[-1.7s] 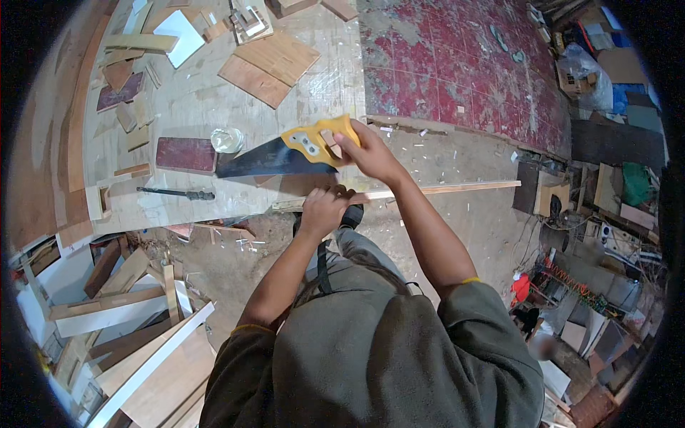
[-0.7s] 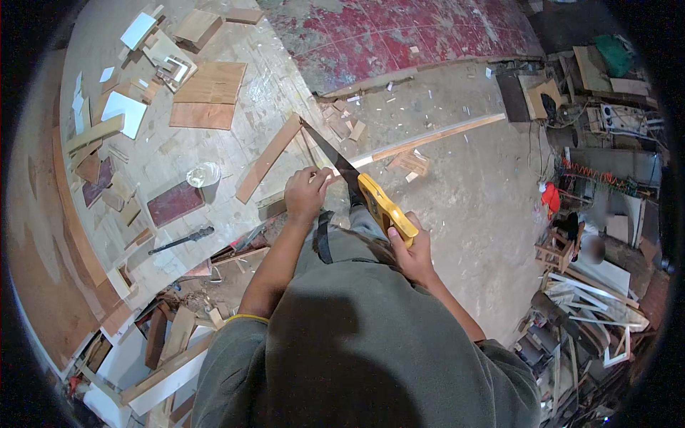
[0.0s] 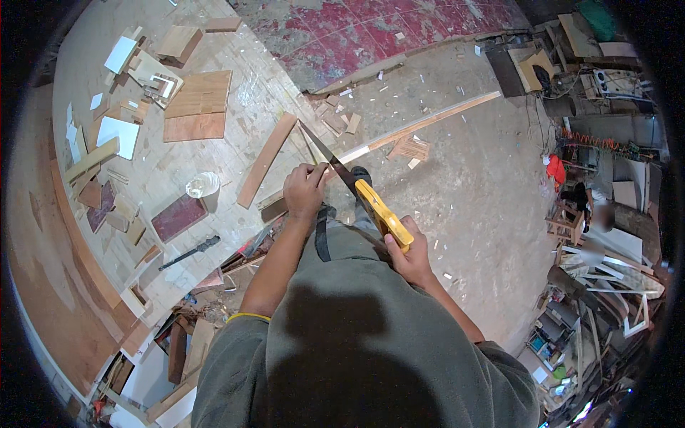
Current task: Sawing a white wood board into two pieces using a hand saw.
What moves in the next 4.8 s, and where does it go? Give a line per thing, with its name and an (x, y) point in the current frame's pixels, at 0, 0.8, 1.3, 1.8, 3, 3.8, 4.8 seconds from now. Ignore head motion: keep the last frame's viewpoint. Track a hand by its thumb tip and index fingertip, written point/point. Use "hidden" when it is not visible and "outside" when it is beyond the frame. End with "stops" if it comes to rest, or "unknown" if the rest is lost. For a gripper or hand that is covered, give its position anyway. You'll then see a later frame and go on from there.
right hand: (387, 235)/(391, 235) (375, 234)/(378, 233) (373, 236)/(377, 236) (382, 244)/(387, 243) (392, 241)/(399, 236) (392, 222)/(397, 225) (389, 227)/(395, 229)

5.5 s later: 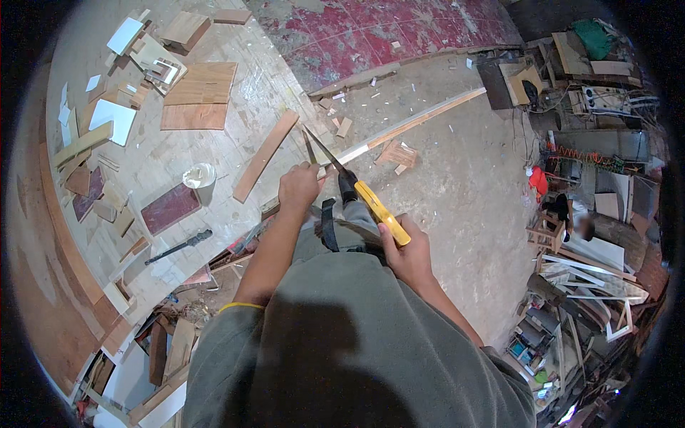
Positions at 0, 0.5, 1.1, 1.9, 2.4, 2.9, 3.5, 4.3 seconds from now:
hand saw with yellow handle: (355, 184) (360, 191) (407, 214) (401, 165) (384, 161) (378, 164) (375, 168) (410, 181)
long narrow white wood board: (377, 140) (378, 140) (380, 138) (387, 124) stops
left hand: (323, 178)/(316, 168) (326, 177)/(314, 173) (321, 179)/(312, 173) (344, 157)/(325, 157) stops
right hand: (382, 225)/(390, 229) (385, 232)/(394, 241) (435, 265)/(436, 275) (427, 205)/(429, 212) (413, 199)/(417, 205) (403, 204)/(411, 213) (398, 209)/(407, 218) (437, 227)/(441, 235)

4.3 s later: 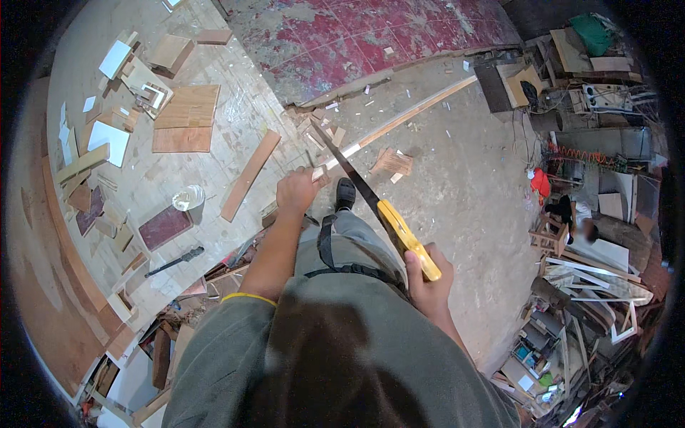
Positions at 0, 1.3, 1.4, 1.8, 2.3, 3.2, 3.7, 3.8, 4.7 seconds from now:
hand saw with yellow handle: (379, 205) (362, 203) (361, 203) (364, 208) (367, 207) (354, 174) (333, 158) (330, 159) (328, 164)
right hand: (406, 252)/(412, 260) (384, 243)/(394, 251) (386, 245)/(396, 253) (390, 251)/(398, 259) (390, 252)/(400, 259) (379, 215)/(387, 220) (348, 188)/(359, 197) (348, 189)/(358, 197) (343, 198)/(357, 209)

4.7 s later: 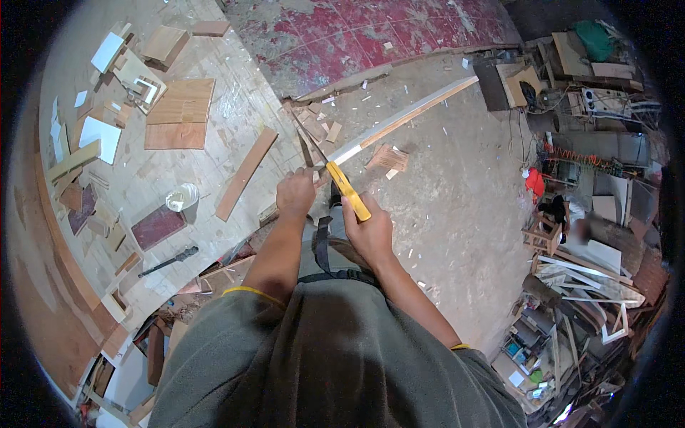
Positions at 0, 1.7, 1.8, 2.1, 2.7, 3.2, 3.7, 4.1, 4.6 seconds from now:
hand saw with yellow handle: (330, 165) (456, 173) (450, 170) (399, 174) (370, 169) (364, 170) (357, 171) stops
long narrow white wood board: (370, 136) (377, 91) (375, 92) (371, 108) (378, 124) (384, 125) (375, 128) (378, 132) (377, 123)
left hand: (325, 179)/(307, 176) (313, 163)/(304, 158) (312, 161)/(303, 156) (317, 161)/(304, 161) (327, 160)/(314, 158) (324, 164)/(314, 160) (319, 169)/(304, 166) (316, 171)/(301, 165) (310, 176)/(299, 171)
right hand: (344, 200)/(358, 212) (483, 226)/(475, 236) (479, 224)/(471, 234) (433, 213)/(430, 223) (398, 207)/(400, 216) (387, 210)/(392, 216) (376, 211)/(386, 217) stops

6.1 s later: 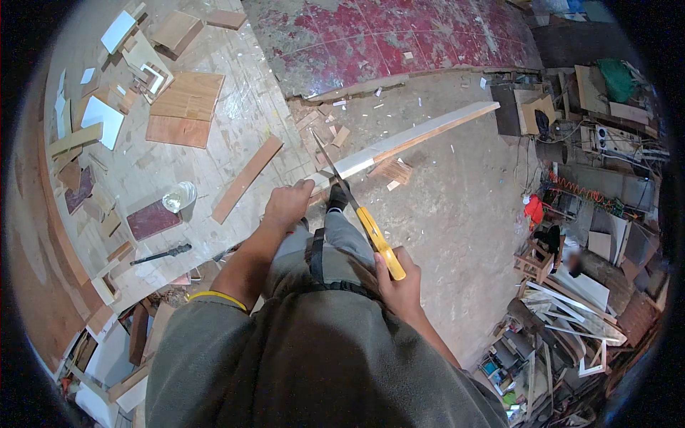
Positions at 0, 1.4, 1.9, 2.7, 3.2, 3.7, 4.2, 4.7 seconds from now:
hand saw with yellow handle: (359, 210) (373, 226) (379, 238) (382, 234) (402, 217) (364, 184) (351, 181) (350, 185)
right hand: (375, 256)/(385, 264) (395, 274)/(401, 284) (396, 283)/(403, 290) (405, 277)/(410, 286) (420, 267)/(419, 274) (384, 226)/(384, 230) (367, 223)/(371, 228) (363, 227)/(368, 231)

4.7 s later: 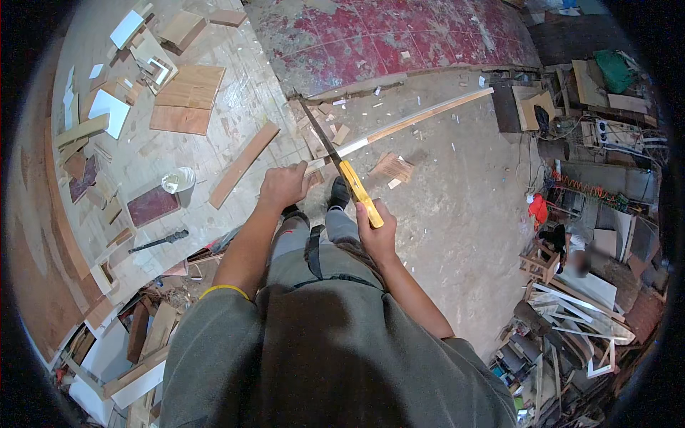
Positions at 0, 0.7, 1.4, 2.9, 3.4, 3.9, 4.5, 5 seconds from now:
hand saw with yellow handle: (341, 165) (339, 163) (355, 203) (346, 179) (343, 181) (342, 178) (356, 229) (387, 242)
right hand: (356, 206)/(361, 211) (354, 203)/(355, 212) (364, 243)/(366, 249) (357, 223)/(360, 234) (354, 223)/(356, 232) (352, 222)/(355, 229) (363, 269)/(365, 274) (394, 292)/(394, 296)

